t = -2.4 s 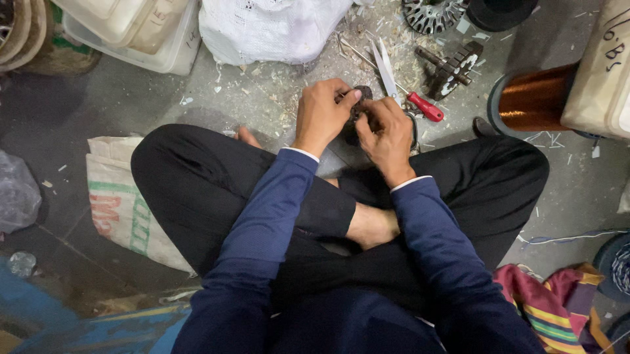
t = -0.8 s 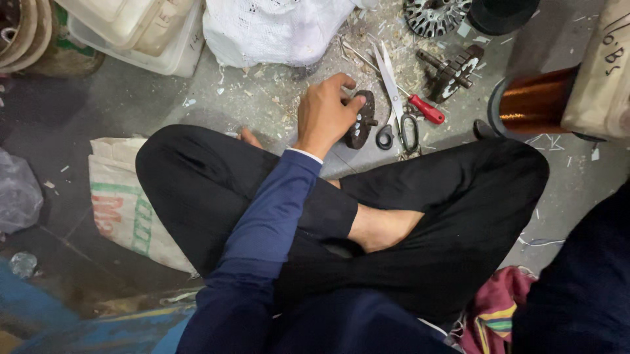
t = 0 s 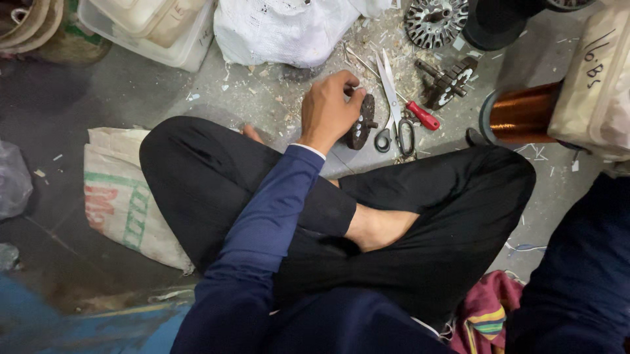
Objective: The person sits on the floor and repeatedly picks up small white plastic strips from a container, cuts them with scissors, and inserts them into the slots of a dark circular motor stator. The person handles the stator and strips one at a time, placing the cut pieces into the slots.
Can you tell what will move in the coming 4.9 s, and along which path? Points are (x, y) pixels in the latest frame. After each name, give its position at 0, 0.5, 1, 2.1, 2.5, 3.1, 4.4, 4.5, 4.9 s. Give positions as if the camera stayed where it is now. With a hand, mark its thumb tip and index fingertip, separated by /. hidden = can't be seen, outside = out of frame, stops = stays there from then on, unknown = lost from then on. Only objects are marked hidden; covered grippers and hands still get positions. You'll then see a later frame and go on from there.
black-handled scissors: (395, 108) (395, 108) (395, 108) (384, 115) (359, 140) (359, 136) (385, 109) (395, 103) (393, 98)
small white plastic strip: hidden hidden (591, 133) (340, 69) (338, 71) (336, 70) (341, 71) (346, 70) (370, 90)
left hand: (363, 90)/(355, 86) (361, 87)/(355, 83) (380, 94)/(376, 81) (344, 75)/(341, 58) (342, 76)/(338, 59) (342, 75)/(338, 57) (348, 76)/(343, 62) (351, 75)/(347, 63) (365, 86)/(366, 87)
right hand: (601, 91)/(606, 89) (608, 90)/(614, 89) (535, 103)/(542, 99) (385, 135)/(391, 125) (357, 175)/(354, 166) (353, 176)/(354, 166) (379, 151)/(390, 144) (393, 137)/(407, 126) (391, 123)/(393, 112)

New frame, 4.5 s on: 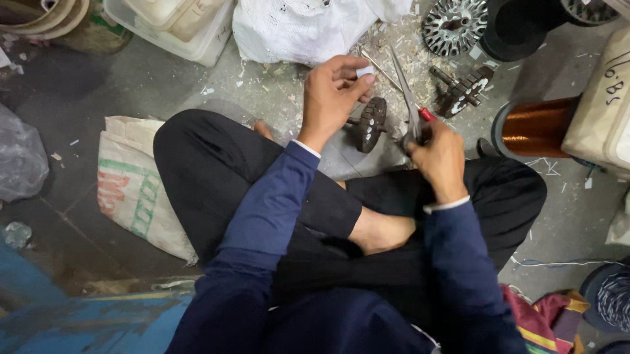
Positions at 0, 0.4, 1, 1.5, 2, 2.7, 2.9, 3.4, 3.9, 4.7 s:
small white plastic strip: (365, 72) (389, 93) (410, 113) (406, 123) (403, 112) (382, 118) (381, 118) (380, 119) (378, 121) hidden
left hand: (370, 77)/(366, 64) (384, 89)/(384, 90) (405, 109)/(404, 104) (402, 121)/(400, 116) (397, 111)/(395, 97) (374, 105)/(366, 109) (373, 104)/(365, 105) (373, 106)/(364, 105) (372, 106)/(364, 106) (369, 104)/(359, 103)
right hand: (407, 142)/(422, 131) (405, 127)/(409, 117) (415, 116)/(420, 112) (409, 124)/(416, 124) (405, 119)/(409, 109) (387, 121)/(388, 114) (382, 126)/(383, 116) stops

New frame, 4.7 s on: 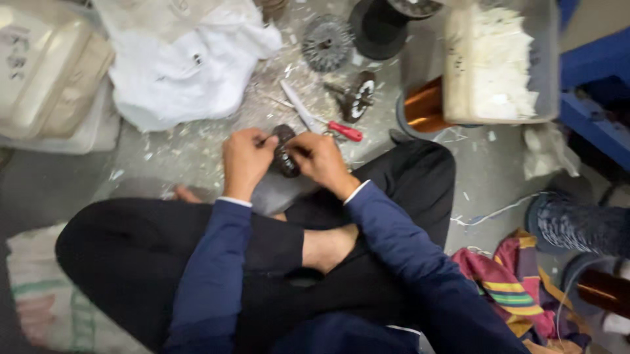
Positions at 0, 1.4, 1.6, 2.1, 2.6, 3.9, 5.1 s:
black-handled scissors: (310, 121) (310, 121) (310, 121) (311, 131) (281, 173) (280, 174) (302, 132)
small white plastic strip: hidden (348, 149) (309, 151) (262, 127) (236, 123) (231, 124) (265, 126)
left hand: (275, 138)/(267, 139) (315, 163)/(311, 132) (305, 157)/(304, 142) (266, 131)/(261, 119) (241, 125)/(230, 112) (237, 126)/(227, 117) (258, 126)/(263, 127)
right hand: (292, 152)/(289, 145) (376, 146)/(372, 137) (318, 155)/(317, 147) (315, 160)/(326, 147) (291, 208)/(289, 199) (286, 211)/(289, 204) (312, 157)/(310, 145)

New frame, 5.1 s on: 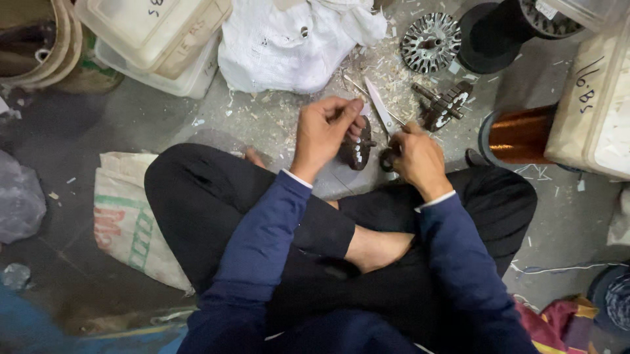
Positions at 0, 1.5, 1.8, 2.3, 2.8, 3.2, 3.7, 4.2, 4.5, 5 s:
small white plastic strip: (363, 109) (381, 142) (385, 137) (378, 138) (371, 139) (366, 140) (364, 145) hidden hidden hidden
left hand: (358, 107)/(361, 110) (383, 146)/(377, 140) (375, 131)/(372, 122) (358, 128)/(350, 130) (358, 125)/(350, 127) (358, 127)/(350, 126) (357, 131)/(349, 129) (372, 138)/(355, 130) (372, 139)/(355, 128) (385, 131)/(379, 110)
right hand: (390, 153)/(393, 141) (384, 146)/(383, 140) (385, 142)/(389, 133) (369, 142)/(371, 134) (369, 147)/(366, 134) (371, 146)/(373, 134) (369, 145)/(369, 140) (452, 156)/(455, 139) outside outside

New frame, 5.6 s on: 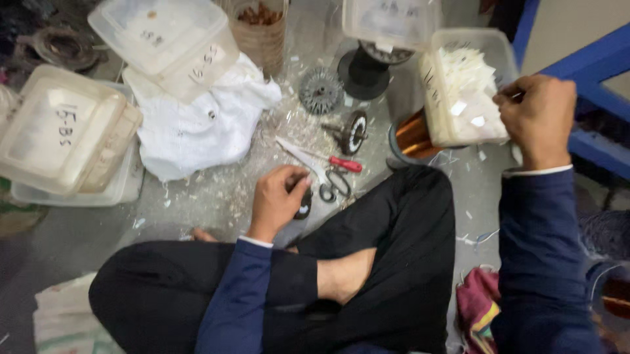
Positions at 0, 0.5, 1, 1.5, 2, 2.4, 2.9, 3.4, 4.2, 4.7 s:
black-handled scissors: (316, 167) (316, 167) (316, 167) (304, 155) (306, 164) (306, 164) (310, 169) (310, 169) (310, 169) (312, 164)
small white plastic strip: hidden hidden hidden (281, 156) (282, 159) (284, 160) (287, 164) (289, 171) (290, 160) (283, 155)
left hand: (306, 182)/(302, 175) (307, 152)/(305, 154) (303, 126)/(304, 130) (287, 154)/(286, 152) (288, 162)/(285, 151) (289, 163)/(287, 154) (293, 166)/(290, 156) (296, 173)/(292, 164) (295, 168)/(292, 158) (288, 158)/(286, 148)
right hand: (505, 101)/(505, 95) (365, 166)/(365, 151) (338, 147)/(351, 117) (327, 175)/(330, 160) (324, 187)/(330, 177) (319, 186)/(327, 177) (308, 218)/(305, 162) (249, 353)/(221, 285) (322, 253)/(315, 194) (332, 184)/(338, 168)

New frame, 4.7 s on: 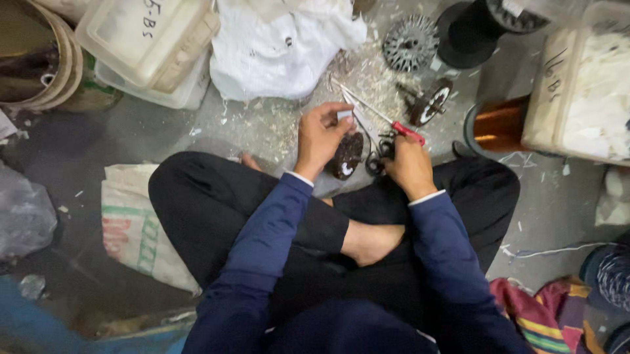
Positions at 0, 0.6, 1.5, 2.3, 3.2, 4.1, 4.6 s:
black-handled scissors: (370, 133) (376, 140) (350, 156) (350, 153) (374, 115) stops
small white plastic strip: (345, 115) (333, 103) (322, 98) (323, 103) hidden (378, 134) (376, 136)
left hand: (349, 120)/(350, 108) (337, 107)/(335, 95) (327, 103)/(325, 90) (328, 105)/(325, 95) (357, 113)/(360, 117) (372, 136)/(371, 131) (372, 143)/(368, 137)
right hand: (385, 161)/(397, 145) (380, 161)/(387, 149) (347, 195)/(351, 189) (351, 195)/(352, 188) (382, 160)/(385, 145) (384, 139)/(386, 138) (379, 140)/(376, 135)

